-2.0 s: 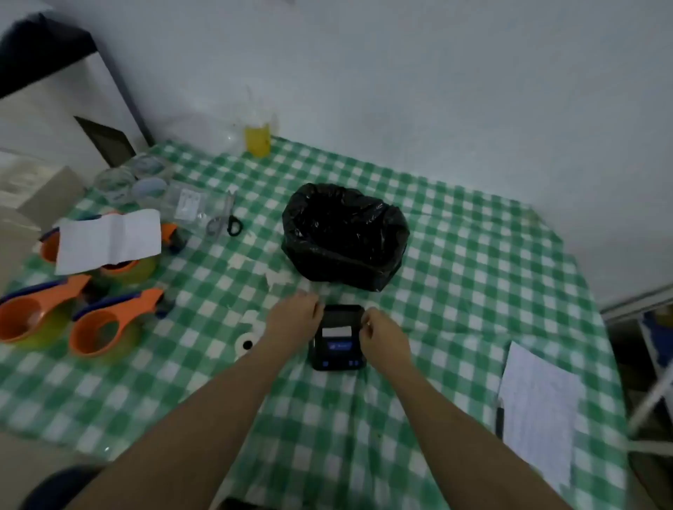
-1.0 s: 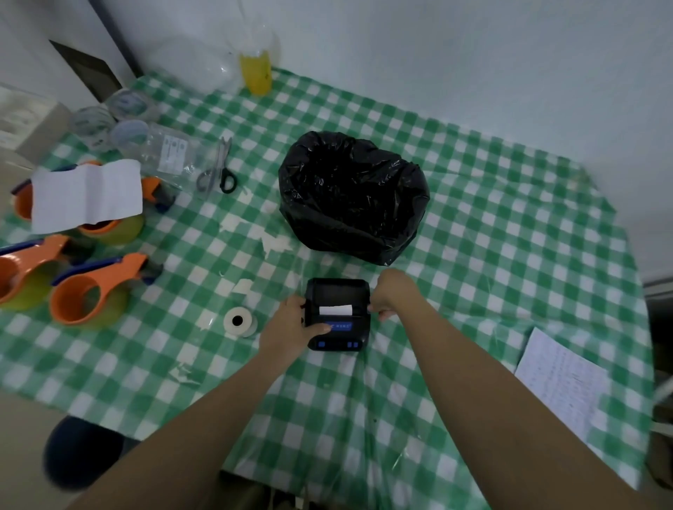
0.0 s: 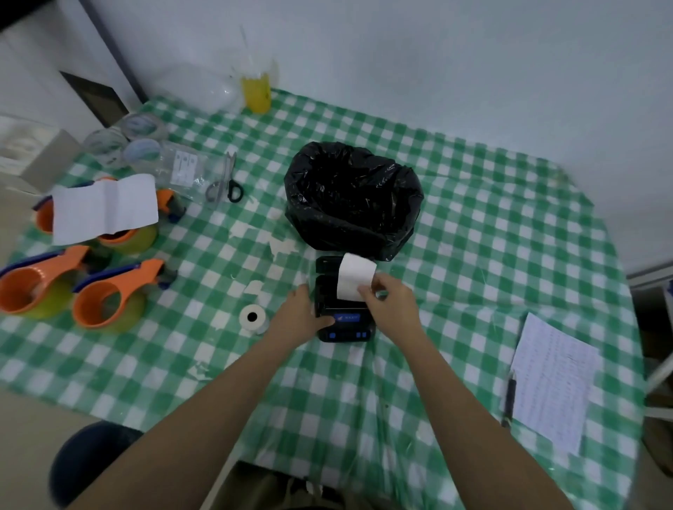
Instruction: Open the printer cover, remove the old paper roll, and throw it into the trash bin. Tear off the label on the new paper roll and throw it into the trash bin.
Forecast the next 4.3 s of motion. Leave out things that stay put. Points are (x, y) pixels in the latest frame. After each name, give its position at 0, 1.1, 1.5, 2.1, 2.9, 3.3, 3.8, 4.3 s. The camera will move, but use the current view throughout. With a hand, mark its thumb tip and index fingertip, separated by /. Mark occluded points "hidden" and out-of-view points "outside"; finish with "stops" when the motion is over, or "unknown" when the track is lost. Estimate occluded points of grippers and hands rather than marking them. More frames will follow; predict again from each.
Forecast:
small used white paper roll: (355, 278) (336, 200) stops
full new white paper roll: (253, 319) (255, 318) (292, 301) (324, 289) (330, 300) (329, 297) (332, 292) (333, 291)
left hand: (334, 318)/(308, 288) (255, 331)/(256, 307) (295, 292)/(295, 293) (319, 247)/(315, 276) (327, 250)/(319, 276) stops
right hand: (362, 286)/(366, 288) (335, 286)/(332, 270) (309, 290)/(301, 276) (332, 281)/(333, 272) (340, 280)/(335, 281) (341, 277)/(336, 281) (347, 274)/(341, 283) (357, 275)/(351, 281)

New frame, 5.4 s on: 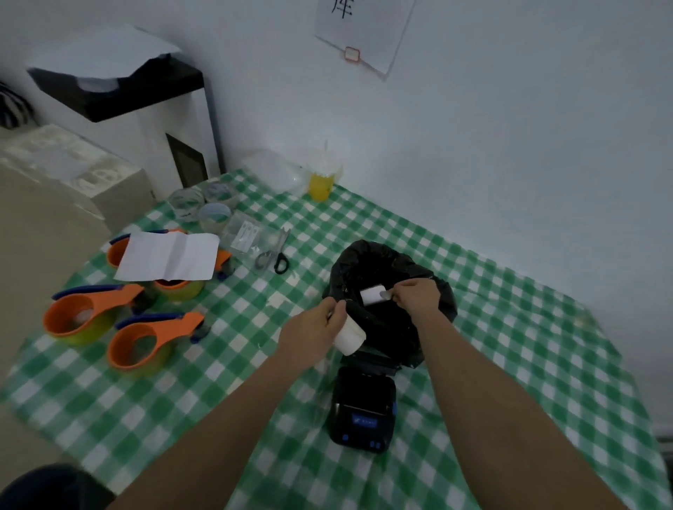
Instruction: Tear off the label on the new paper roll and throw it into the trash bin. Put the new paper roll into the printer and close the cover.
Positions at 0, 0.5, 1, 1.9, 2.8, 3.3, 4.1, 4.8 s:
full new white paper roll: (348, 335) (353, 331) (373, 376) (382, 399) (360, 388) (366, 391) hidden hidden
left hand: (343, 305)/(333, 318) (347, 299)/(342, 316) (377, 339)/(370, 357) (382, 400)/(396, 380) (338, 358)/(344, 352) (346, 377)/(362, 359) (344, 416)/(356, 384) (346, 416)/(355, 385)
right hand: (391, 294)/(389, 293) (399, 279)/(391, 279) (370, 381)/(368, 366) (390, 414)/(391, 367) (371, 396)/(361, 375) (372, 415)/(370, 417) (378, 401)/(375, 403) (388, 413)/(375, 385)

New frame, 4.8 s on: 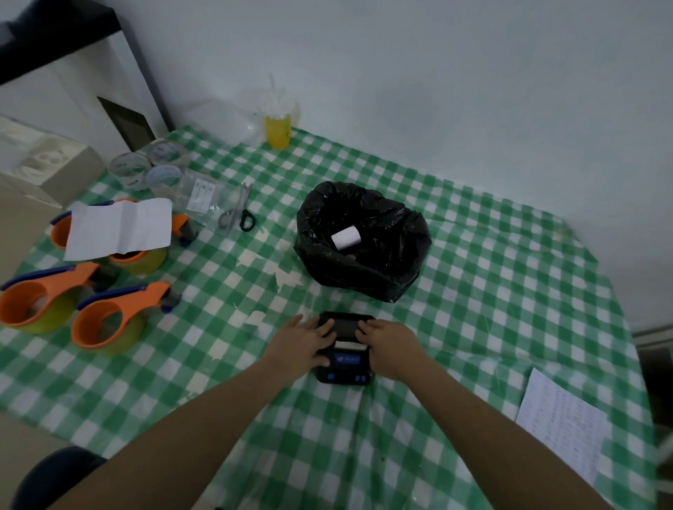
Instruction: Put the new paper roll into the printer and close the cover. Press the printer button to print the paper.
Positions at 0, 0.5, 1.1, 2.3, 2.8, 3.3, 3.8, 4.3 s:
left hand: (329, 357)/(335, 327) (325, 353)/(331, 322) (328, 374)/(325, 342) (329, 375)/(323, 341) (329, 375)/(324, 344) (329, 376)/(326, 345) (329, 375)/(319, 341) (327, 375)/(325, 342)
right hand: (370, 348)/(356, 325) (379, 346)/(364, 325) (381, 381)/(376, 356) (385, 386)/(376, 360) (384, 387)/(376, 360) (385, 390)/(378, 360) (380, 385)/(378, 359) (370, 384)/(378, 360)

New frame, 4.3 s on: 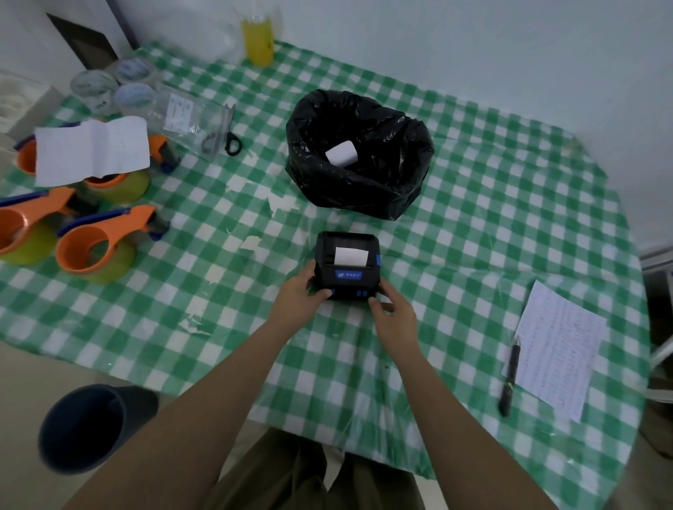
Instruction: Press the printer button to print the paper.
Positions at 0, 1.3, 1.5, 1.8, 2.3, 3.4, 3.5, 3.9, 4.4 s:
left hand: (328, 290)/(324, 260) (319, 290)/(316, 266) (319, 291)/(316, 266) (318, 291)/(316, 266) (311, 290)/(313, 268) (308, 284)/(307, 265) (309, 281)/(307, 265) (310, 274)/(305, 264) (306, 273)/(303, 262)

